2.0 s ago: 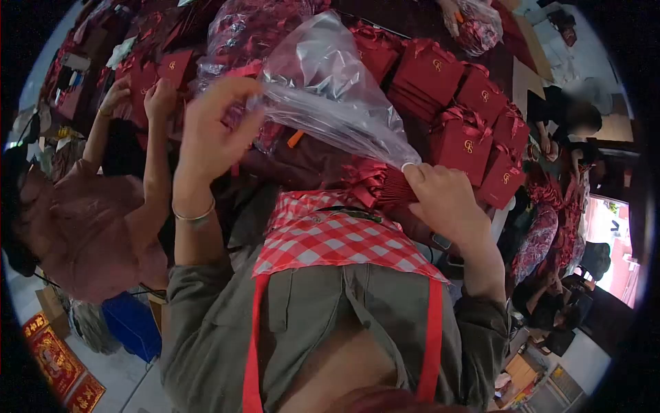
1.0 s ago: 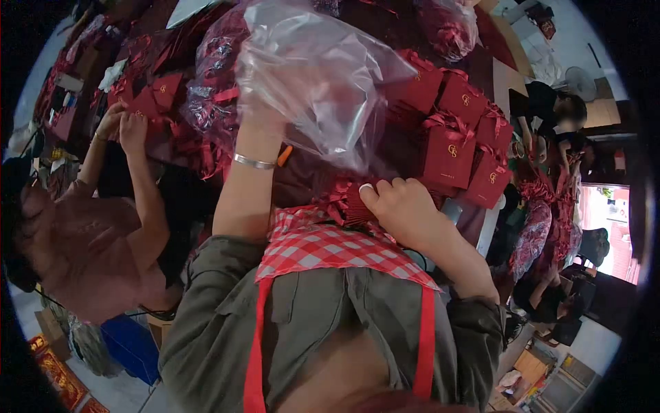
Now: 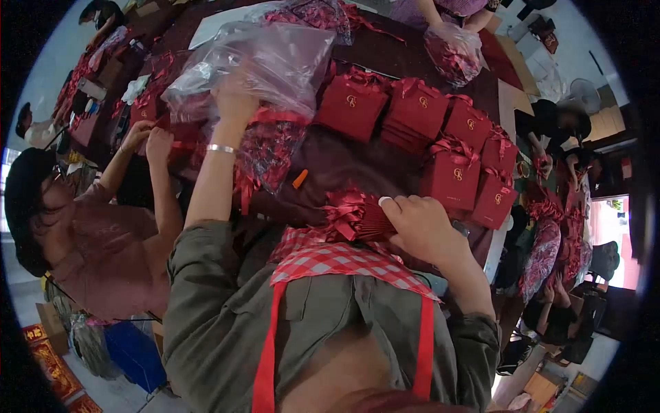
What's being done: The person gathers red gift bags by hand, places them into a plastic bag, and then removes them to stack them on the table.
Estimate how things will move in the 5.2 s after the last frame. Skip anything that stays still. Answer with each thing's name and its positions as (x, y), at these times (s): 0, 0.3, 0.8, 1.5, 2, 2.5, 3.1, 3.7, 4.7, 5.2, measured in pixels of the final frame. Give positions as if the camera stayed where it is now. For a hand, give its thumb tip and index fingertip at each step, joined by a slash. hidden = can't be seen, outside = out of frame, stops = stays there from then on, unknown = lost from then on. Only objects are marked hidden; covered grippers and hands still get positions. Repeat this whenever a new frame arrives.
clear plastic bag: (258, 67) outside outside (375, 164) (333, 192) (395, 168) (376, 184) (376, 178) (391, 183) (365, 185)
bundle of red gift bags: (366, 217) (372, 213) (390, 219) (430, 250) (411, 267) (394, 265) (429, 262) (443, 272) (445, 251) (413, 244)
right hand: (394, 237)/(387, 203) (396, 227)/(394, 200) (410, 239)/(416, 213) (445, 272)/(456, 233) (435, 281)/(426, 222) (419, 257)/(412, 240) (462, 260)/(460, 248) (471, 275)/(471, 260) (481, 273)/(478, 227) (435, 256)/(437, 233)

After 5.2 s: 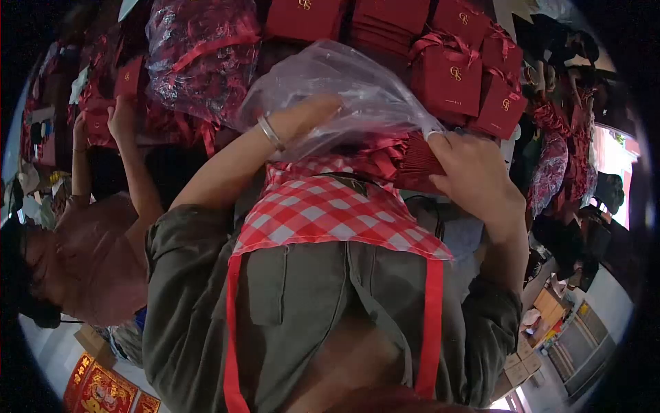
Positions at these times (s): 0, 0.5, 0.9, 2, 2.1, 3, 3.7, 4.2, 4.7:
clear plastic bag: (338, 95) (369, 96) (359, 91) (324, 107) (321, 107) (316, 104) (320, 77) (336, 78) (335, 114)
bundle of red gift bags: (410, 163) (430, 178) (409, 174) (386, 166) (384, 165) (395, 171) (382, 168) (391, 160) (400, 162)
left hand: (339, 114)/(348, 110) (373, 118)/(378, 113) (367, 122)/(376, 123) (329, 151)/(338, 143) (321, 135)/(327, 125) (320, 112)/(330, 98) (363, 101)/(356, 104) (363, 107)/(348, 99) (346, 129)/(342, 129)
right hand: (439, 177)/(440, 148) (471, 195)/(447, 133) (405, 159)/(377, 121) (377, 149)/(364, 134) (375, 148)/(365, 130) (394, 164)/(382, 136) (362, 143)/(344, 123) (387, 147)/(378, 122) (399, 145)/(389, 118)

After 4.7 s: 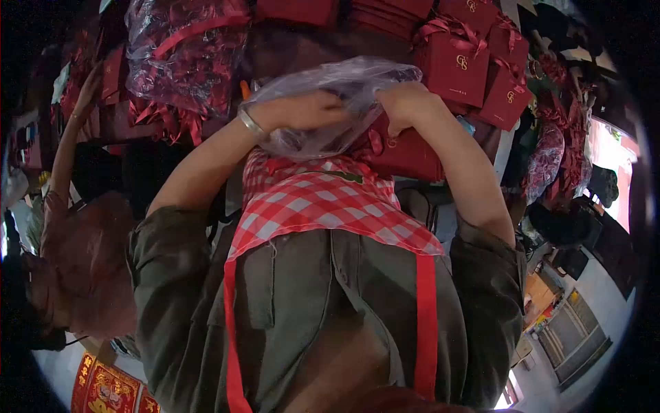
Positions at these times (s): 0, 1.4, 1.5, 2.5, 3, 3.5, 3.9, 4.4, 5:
clear plastic bag: (332, 101) (360, 91) (359, 90) (333, 89) (334, 80) (331, 85) (335, 97) (362, 104) (380, 91)
bundle of red gift bags: (400, 153) (432, 175) (430, 174) (413, 164) (410, 165) (410, 166) (420, 178) (437, 202) (451, 203)
left hand: (344, 118)/(339, 117) (378, 118)/(378, 106) (383, 112)/(380, 101) (341, 53)/(337, 46) (335, 14)/(332, 5) (295, 29)/(297, 35) (292, 28)/(289, 25) (308, 15)/(305, 12) (347, 121)/(358, 105)
right hand: (400, 135)/(390, 105) (442, 165)/(428, 116) (436, 167)/(422, 117) (422, 162)/(416, 113) (421, 162)/(415, 116) (420, 164)/(415, 117) (435, 179)/(433, 128) (453, 212)/(474, 158) (472, 216)/(491, 161)

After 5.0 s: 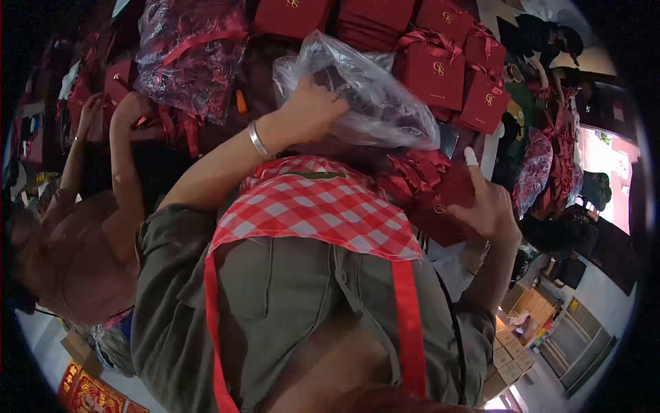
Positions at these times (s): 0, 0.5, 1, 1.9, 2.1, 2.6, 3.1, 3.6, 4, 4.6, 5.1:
clear plastic bag: (361, 95) (322, 86) (296, 81) (305, 81) (310, 80) (305, 86) (321, 94) (328, 100) (332, 94) (341, 95) (315, 81)
bundle of red gift bags: (435, 198) (414, 181) (376, 152) (378, 148) (377, 148) (388, 156) (394, 163) (398, 162) (400, 163) (475, 135) (471, 45)
left hand: (331, 123)/(341, 109) (308, 114)/(312, 112) (269, 104)/(254, 94) (269, 94)/(260, 90) (267, 84)/(275, 86) (250, 78)/(250, 66) (301, 127)/(306, 109) (313, 126)/(334, 100) (344, 117)/(349, 69) (342, 105)/(347, 83) (270, 99)/(233, 79)
right hand: (457, 210)/(471, 152) (419, 175)/(378, 128) (372, 145)/(357, 115) (375, 148)/(354, 110) (374, 141)/(359, 107) (388, 147)/(389, 126) (395, 155)/(394, 133) (402, 152)/(399, 124) (403, 161)/(393, 126) (497, 169)/(527, 113) (515, 81)/(547, 39)

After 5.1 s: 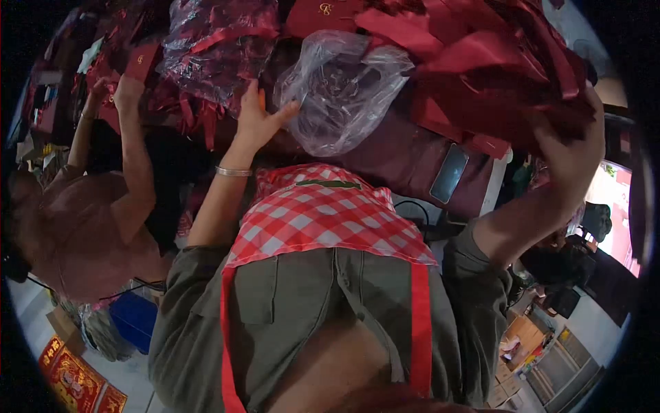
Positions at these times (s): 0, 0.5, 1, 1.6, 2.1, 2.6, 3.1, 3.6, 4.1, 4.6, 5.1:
clear plastic bag: (340, 89) (330, 128) (311, 99) (320, 104) (324, 116) (332, 109) (339, 114) (335, 102) (337, 99) (340, 103) (367, 108)
bundle of red gift bags: (495, 72) (325, 86) (322, 144) (330, 148) (331, 130) (338, 129) (344, 114) (347, 97) (349, 94) (352, 103) (348, 115)
left hand: (295, 101)/(260, 76) (272, 110)/(279, 101) (281, 84)/(271, 69) (316, 126)/(321, 122) (295, 99)/(310, 95) (335, 74)/(332, 71) (338, 58)/(340, 51) (353, 106)/(359, 97) (352, 115)/(356, 97) (352, 114)/(358, 76) (344, 124)/(353, 82)
right hand: (531, 109)/(563, 72) (355, 82)/(345, 52) (360, 150)/(334, 130) (364, 149)/(343, 125) (361, 137)/(348, 109) (362, 133)/(348, 106) (358, 107)/(353, 82) (348, 90)/(337, 64) (386, 74)/(390, 59) (392, 109)/(396, 93) (427, 124)/(432, 110)

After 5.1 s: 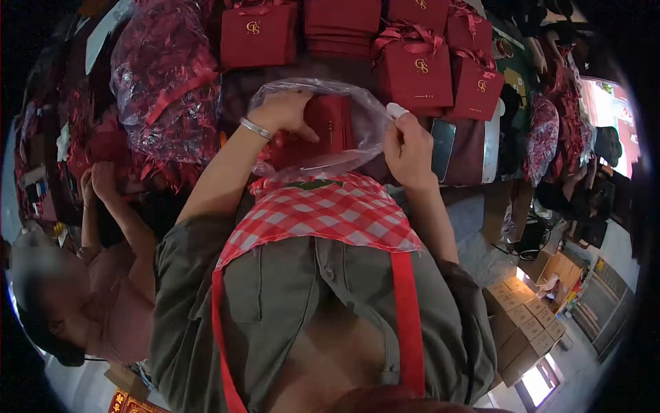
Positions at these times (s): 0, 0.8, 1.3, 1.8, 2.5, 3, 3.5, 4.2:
clear plastic bag: (325, 126) (321, 127) (326, 130) (336, 137) (338, 133) (333, 129) stops
left hand: (313, 141)/(310, 91) (321, 138)/(318, 96) (317, 134)/(326, 91) (317, 141)/(320, 101) (326, 134)/(327, 96) (315, 118)/(321, 96) (316, 160)/(284, 120) (312, 165)/(283, 129)
right hand: (391, 125)/(392, 109) (360, 117)/(377, 107) (394, 116)/(400, 109) (404, 135)/(414, 114) (402, 138)/(407, 123) (334, 138)/(334, 113) (330, 144)/(343, 103) (318, 149)/(302, 107)

